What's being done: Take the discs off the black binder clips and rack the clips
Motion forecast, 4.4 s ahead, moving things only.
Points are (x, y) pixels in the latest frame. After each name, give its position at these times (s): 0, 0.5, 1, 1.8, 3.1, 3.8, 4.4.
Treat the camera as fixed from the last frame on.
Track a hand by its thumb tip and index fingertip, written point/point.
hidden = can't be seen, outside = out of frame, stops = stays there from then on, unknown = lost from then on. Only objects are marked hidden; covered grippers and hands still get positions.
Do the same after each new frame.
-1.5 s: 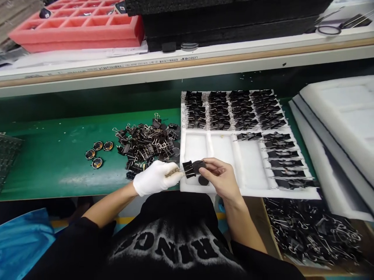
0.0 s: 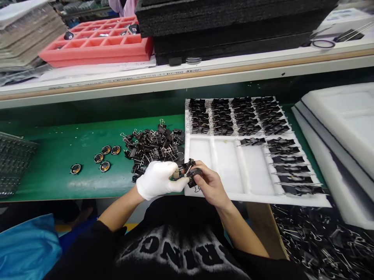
round watch case with black disc: (196, 174) (201, 176) (198, 179) (212, 174) (255, 145) (257, 144) (259, 143)
black binder clip: (192, 181) (212, 177) (208, 181) (220, 173) (263, 145) stops
black binder clip: (189, 165) (186, 177) (190, 181) (205, 173) (248, 146) (251, 144) (252, 144)
left hand: (185, 177)/(172, 178) (179, 184)/(166, 184) (183, 188)/(168, 185) (203, 173)/(190, 188) (250, 150)/(240, 145) (253, 147)/(241, 144) (255, 148)/(244, 144)
right hand: (194, 175)/(188, 175) (200, 182)/(196, 179) (198, 185)/(195, 185) (213, 176)/(207, 167) (258, 161)/(267, 152) (264, 162)/(269, 156) (263, 161)/(270, 154)

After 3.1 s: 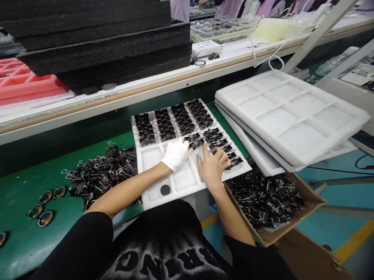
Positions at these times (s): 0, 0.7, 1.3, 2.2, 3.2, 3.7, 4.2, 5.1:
round watch case with copper interior: (46, 219) (46, 219) (46, 219) (46, 219) (46, 219) (46, 219) (54, 222) (129, 192)
left hand: (192, 148)/(185, 146) (192, 145)/(185, 145) (194, 145)/(187, 144) (196, 145)/(191, 142) (194, 144)/(189, 143) (132, 184)/(134, 177) (61, 218)/(39, 224) (119, 191)/(124, 184)
right hand: (200, 155)/(204, 146) (203, 154)/(206, 148) (202, 154)/(207, 146) (209, 149)/(208, 140) (216, 137)/(208, 136) (189, 166)/(189, 162) unknown

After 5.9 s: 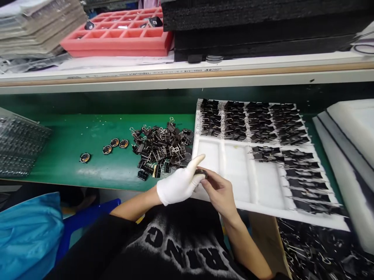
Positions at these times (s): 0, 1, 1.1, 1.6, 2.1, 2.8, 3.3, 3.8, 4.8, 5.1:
round watch case with copper interior: (200, 172) (193, 166) (194, 169) (199, 167) (200, 161) (212, 155) (205, 160) (194, 174) (192, 180) (202, 170)
flat black disc: (200, 170) (193, 165) (193, 167) (200, 165) (200, 160) (212, 153) (204, 158) (192, 172) (190, 176) (201, 166)
black binder clip: hidden (194, 152) (194, 155) (188, 160) (190, 163) (211, 162) (205, 167) (191, 182) (189, 189) (212, 174)
black binder clip: hidden hidden hidden (157, 119) (157, 119) (162, 119) (165, 117) (191, 162) (184, 173) (186, 169)
left hand: (201, 177)/(204, 156) (182, 158)/(178, 166) (180, 160)/(173, 167) (181, 166)/(166, 172) (183, 168)/(169, 175) (164, 115)/(161, 112) (168, 113)/(160, 116) (185, 164)/(171, 171) (177, 178)/(164, 178) (178, 173)/(160, 173)
right hand: (200, 180)/(198, 167) (194, 165)/(194, 159) (193, 167)/(193, 161) (201, 165)/(201, 159) (199, 160)/(200, 155) (214, 151)/(212, 151) (205, 157)/(202, 156) (189, 174)/(189, 166) (186, 183)/(187, 175) (198, 173)/(197, 164)

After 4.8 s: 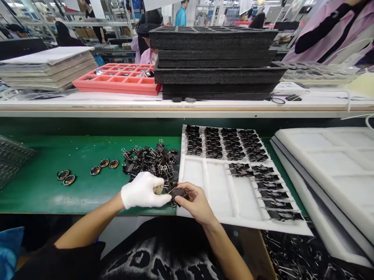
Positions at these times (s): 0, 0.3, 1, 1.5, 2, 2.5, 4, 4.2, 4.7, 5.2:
round watch case with copper interior: (178, 194) (187, 184) (196, 190) (244, 178) (245, 174) (245, 176) (242, 180) stops
flat black disc: (178, 193) (187, 183) (196, 189) (244, 177) (244, 173) (244, 175) hidden hidden hidden hidden
black binder clip: (175, 201) (195, 187) (203, 192) (251, 179) (252, 176) (251, 177) (248, 180) stops
black binder clip: (171, 187) (172, 182) (190, 190) (241, 178) (242, 176) (241, 177) (236, 179) stops
round watch case with copper interior: (95, 170) (95, 170) (95, 170) (95, 170) (95, 170) (95, 170) (98, 173) (118, 175) (169, 184) (181, 183)
flat black disc: hidden hidden hidden hidden hidden hidden (177, 172) (177, 165) (172, 184) (183, 183)
left hand: (166, 194)/(154, 194) (166, 188)/(150, 189) (183, 194)/(168, 194) (239, 184)/(225, 181) (243, 183)/(230, 176) (240, 190)/(231, 179) (109, 173)/(99, 170) (128, 176)/(117, 169) (176, 186)/(171, 180) (163, 162)/(155, 164)
right hand: (174, 197)/(174, 191) (184, 187)/(183, 180) (192, 196)/(191, 187) (237, 199)/(240, 191) (231, 199)/(226, 196) (230, 201)/(227, 197) (177, 175)/(179, 171) (176, 170)/(178, 166) (171, 186)/(174, 179) (183, 181)/(183, 186)

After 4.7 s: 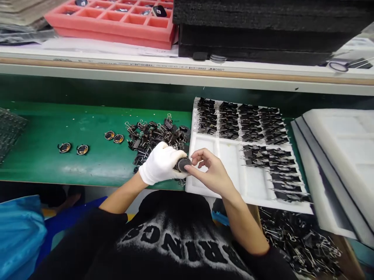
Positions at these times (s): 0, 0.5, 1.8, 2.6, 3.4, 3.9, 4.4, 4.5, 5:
round watch case with copper interior: (183, 165) (198, 163) (213, 150) (201, 150) (209, 154) (198, 152) (187, 157) (187, 159) (190, 155)
flat black disc: (185, 164) (196, 163) (210, 149) (200, 149) (208, 152) (193, 151) (185, 156) (185, 158) (187, 154)
black binder clip: hidden hidden (189, 157) (192, 157) (205, 160) (189, 158) hidden hidden hidden
black binder clip: hidden hidden hidden hidden hidden (194, 141) (186, 147) stops
left hand: (189, 167)/(183, 160) (171, 139)/(163, 141) (188, 165)/(179, 168) (190, 165)/(188, 169) (183, 129)/(172, 133) (187, 133)/(180, 144) (178, 124)/(186, 140) (176, 119)/(184, 138) (177, 115)/(183, 141)
right hand: (184, 166)/(187, 159) (198, 162)/(196, 167) (210, 150)/(206, 151) (200, 151)/(195, 153) (210, 150)/(205, 150) (194, 153)/(189, 148) (181, 162)/(178, 154) (182, 162)/(180, 154) (184, 159)/(182, 152)

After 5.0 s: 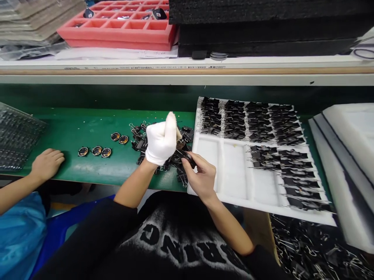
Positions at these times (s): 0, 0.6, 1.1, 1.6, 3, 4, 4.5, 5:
round watch case with copper interior: (187, 156) (188, 158) (208, 157) (262, 166) (269, 170) (266, 170) hidden hidden
flat black disc: (187, 155) (188, 156) (208, 155) (263, 165) (269, 169) hidden hidden hidden
black binder clip: hidden (192, 163) (234, 165) (272, 167) (278, 171) (273, 173) stops
black binder clip: (182, 147) (184, 149) (202, 152) (253, 164) (261, 169) (258, 172) stops
round watch case with copper interior: (106, 152) (106, 152) (106, 152) (106, 152) (106, 152) (106, 152) (106, 153) (118, 149)
round watch case with copper interior: (84, 151) (84, 151) (84, 151) (84, 151) (84, 151) (84, 151) (90, 149) (95, 148)
left hand: (174, 115)/(181, 141) (178, 117)/(183, 143) (201, 143)/(199, 150) (250, 169)/(246, 161) (258, 175)/(252, 165) (163, 171)/(168, 166) (109, 155)/(95, 144) (120, 152)/(114, 146)
right hand: (184, 160)/(182, 153) (183, 158)/(180, 153) (206, 159)/(206, 151) (247, 191)/(252, 184) (243, 185)/(251, 178) (265, 174)/(260, 169) (232, 182)/(225, 167) (188, 165)/(189, 162)

